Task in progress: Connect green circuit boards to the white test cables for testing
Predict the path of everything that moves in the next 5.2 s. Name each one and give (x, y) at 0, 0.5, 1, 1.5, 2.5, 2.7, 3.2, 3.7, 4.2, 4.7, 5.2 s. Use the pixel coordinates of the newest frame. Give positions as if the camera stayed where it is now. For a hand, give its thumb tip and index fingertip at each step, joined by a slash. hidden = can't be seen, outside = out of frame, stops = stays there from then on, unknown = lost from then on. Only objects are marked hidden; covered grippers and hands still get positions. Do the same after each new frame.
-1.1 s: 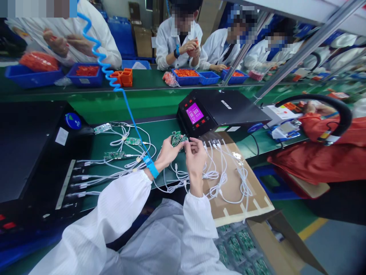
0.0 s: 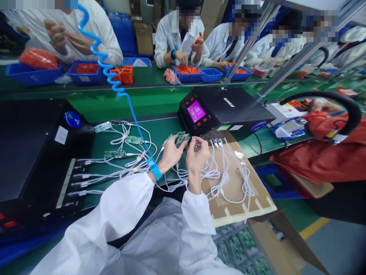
green circuit board: (184, 140) (183, 141) (184, 140) (184, 141) (179, 146) hidden hidden hidden hidden hidden hidden
green circuit board: hidden hidden hidden hidden (170, 135) (169, 145) (172, 149) (178, 157) (181, 157) (182, 156) (183, 154)
green circuit board: hidden hidden hidden hidden (168, 133) (164, 136) (167, 138) (174, 147) stops
green circuit board: hidden hidden hidden hidden (167, 132) (162, 135) (164, 137) (171, 144) stops
white test cable: (178, 173) (178, 173) (178, 172) (175, 170) (171, 167) (171, 164) stops
white test cable: hidden hidden hidden hidden (180, 175) (180, 175) (178, 173) (186, 172) stops
left hand: (187, 141)/(188, 136) (187, 143)/(189, 140) (187, 142)/(189, 141) (185, 143)/(189, 145) (175, 136)/(177, 134) (174, 136)/(174, 136) (176, 142)/(177, 141) (187, 148)/(183, 149) (188, 149)/(184, 149) (186, 146)/(183, 147) (184, 145)/(181, 147)
right hand: (194, 139)/(193, 139) (191, 138)/(189, 138) (191, 138)/(190, 137) (191, 138)/(189, 138) (184, 143)/(184, 140) (183, 152)/(182, 148) (178, 168)/(177, 170) (185, 168)/(184, 168) (185, 172)/(184, 170) stops

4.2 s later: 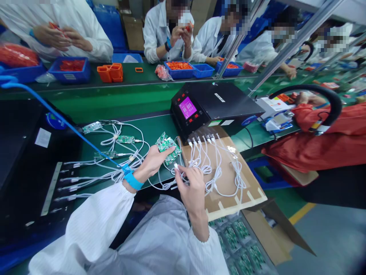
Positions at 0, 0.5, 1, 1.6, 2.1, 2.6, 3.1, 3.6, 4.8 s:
green circuit board: (173, 155) (174, 153) (175, 152) (176, 150) (176, 148) (180, 155) (185, 161) (187, 162) (190, 164)
green circuit board: (167, 145) (167, 143) (168, 144) (169, 143) (170, 142) (185, 152) (190, 156) (195, 160) (198, 164)
green circuit board: (164, 141) (163, 141) (164, 141) (165, 140) (166, 140) (187, 149) hidden hidden hidden
white test cable: (180, 173) (178, 174) (178, 172) (177, 171) (178, 171) (183, 182) (186, 187) (188, 189) (190, 190)
left hand: (179, 147)/(176, 147) (178, 144)/(175, 145) (175, 143)/(173, 145) (175, 146)/(171, 147) (175, 140)/(174, 140) (173, 140)/(189, 140) (185, 147)/(197, 144) (188, 151)/(199, 146) (189, 152)/(202, 148)
right hand: (177, 169)/(177, 168) (176, 171)/(174, 169) (177, 170)/(174, 167) (176, 167)/(173, 166) (182, 183)/(176, 177) (196, 165)/(199, 155) (192, 153)/(189, 149) (194, 154)/(191, 152) (194, 155)/(191, 155)

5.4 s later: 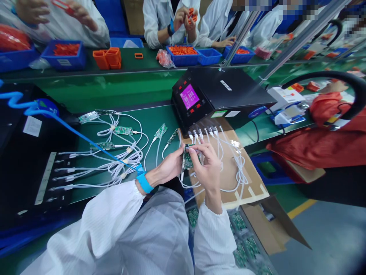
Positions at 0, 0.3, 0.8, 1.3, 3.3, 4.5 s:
green circuit board: (197, 158) (198, 159) (197, 159) (190, 158) (173, 138) (198, 160)
green circuit board: hidden hidden hidden (191, 154) (167, 133) (193, 150)
white test cable: (184, 184) (185, 185) (188, 187) (181, 183) (188, 174) hidden
white test cable: (211, 179) (211, 179) (211, 179) (211, 179) (211, 179) (218, 169)
left hand: (187, 143)/(200, 142) (186, 143)/(198, 142) (186, 142)/(201, 146) (186, 143)/(195, 145) (173, 130)/(170, 131) (206, 155)/(199, 149)
right hand: (191, 149)/(189, 149) (190, 150)/(188, 150) (190, 149)/(187, 149) (186, 161)/(190, 146) (189, 171)/(189, 172) (214, 185)/(211, 179)

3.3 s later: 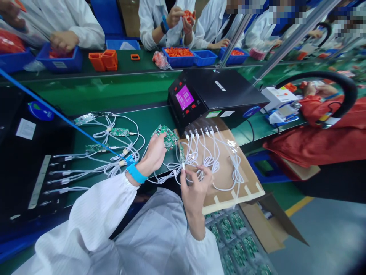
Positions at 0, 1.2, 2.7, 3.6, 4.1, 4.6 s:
green circuit board: (170, 139) (194, 160) stops
green circuit board: (163, 134) (189, 150) stops
white test cable: (213, 167) (211, 170) (202, 171) stops
left hand: (169, 131)/(166, 132) (201, 155)/(195, 149) (200, 150)/(191, 148) (198, 152)/(185, 153) (195, 151)/(188, 157) (200, 154)/(190, 164)
right hand: (185, 171)/(186, 172) (210, 185)/(208, 179) (194, 183)/(192, 180) (192, 183)/(190, 178) stops

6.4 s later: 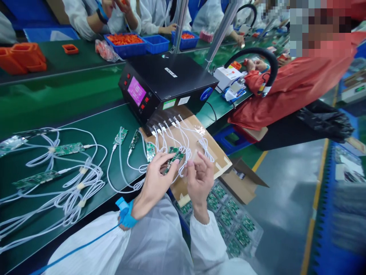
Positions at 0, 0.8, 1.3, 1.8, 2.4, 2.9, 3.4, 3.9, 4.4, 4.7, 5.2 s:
green circuit board: (172, 160) (174, 164) (175, 165) (173, 165) (171, 168) (175, 167) (177, 165) (165, 157) (173, 154) (171, 155) hidden
green circuit board: (174, 152) (176, 154) (177, 154) (175, 154) (176, 156) (181, 155) (178, 153) (162, 148) (152, 146) (154, 150) (175, 154)
white test cable: (185, 162) (188, 152) (188, 151) (186, 151) (185, 151) (186, 158) (187, 162) (180, 168) (179, 168) (178, 167) (166, 168)
left hand: (179, 160)/(180, 155) (180, 164)/(182, 155) (179, 167)/(183, 157) (177, 165)/(181, 156) (174, 167)/(182, 158) (181, 165)/(185, 157) (180, 163)/(184, 156) (173, 156)/(169, 148) (157, 148)/(155, 142) (159, 152)/(157, 143) (180, 157)/(167, 136)
right hand: (190, 162)/(196, 152) (189, 161)/(189, 160) (190, 161)/(189, 160) (188, 160)/(186, 157) (186, 163)/(185, 160) (184, 179)/(194, 178) (170, 193)/(169, 188) (172, 186)/(172, 182) (170, 178)/(170, 178) (168, 178)/(169, 179) (196, 178)/(194, 175)

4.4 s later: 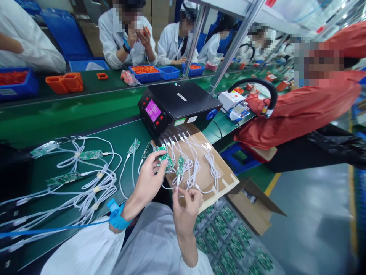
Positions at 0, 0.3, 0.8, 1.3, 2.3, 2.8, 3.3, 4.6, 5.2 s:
green circuit board: (164, 157) (165, 160) (184, 165) (202, 169) (201, 172) (204, 170) (206, 168) (218, 177) (219, 178)
white test cable: (186, 180) (185, 179) (173, 179) stops
white test cable: (214, 170) (214, 170) (216, 168) (233, 165) (219, 175) (216, 176) (214, 177) (227, 160) (224, 160)
left hand: (168, 159)/(166, 153) (170, 162)/(168, 155) (188, 168)/(177, 149) (212, 171)/(196, 161) (208, 177)/(202, 162) unknown
right hand: (178, 190)/(178, 189) (176, 189)/(176, 191) (202, 192)/(201, 189) (212, 188)/(210, 187) (209, 192)/(211, 192) unknown

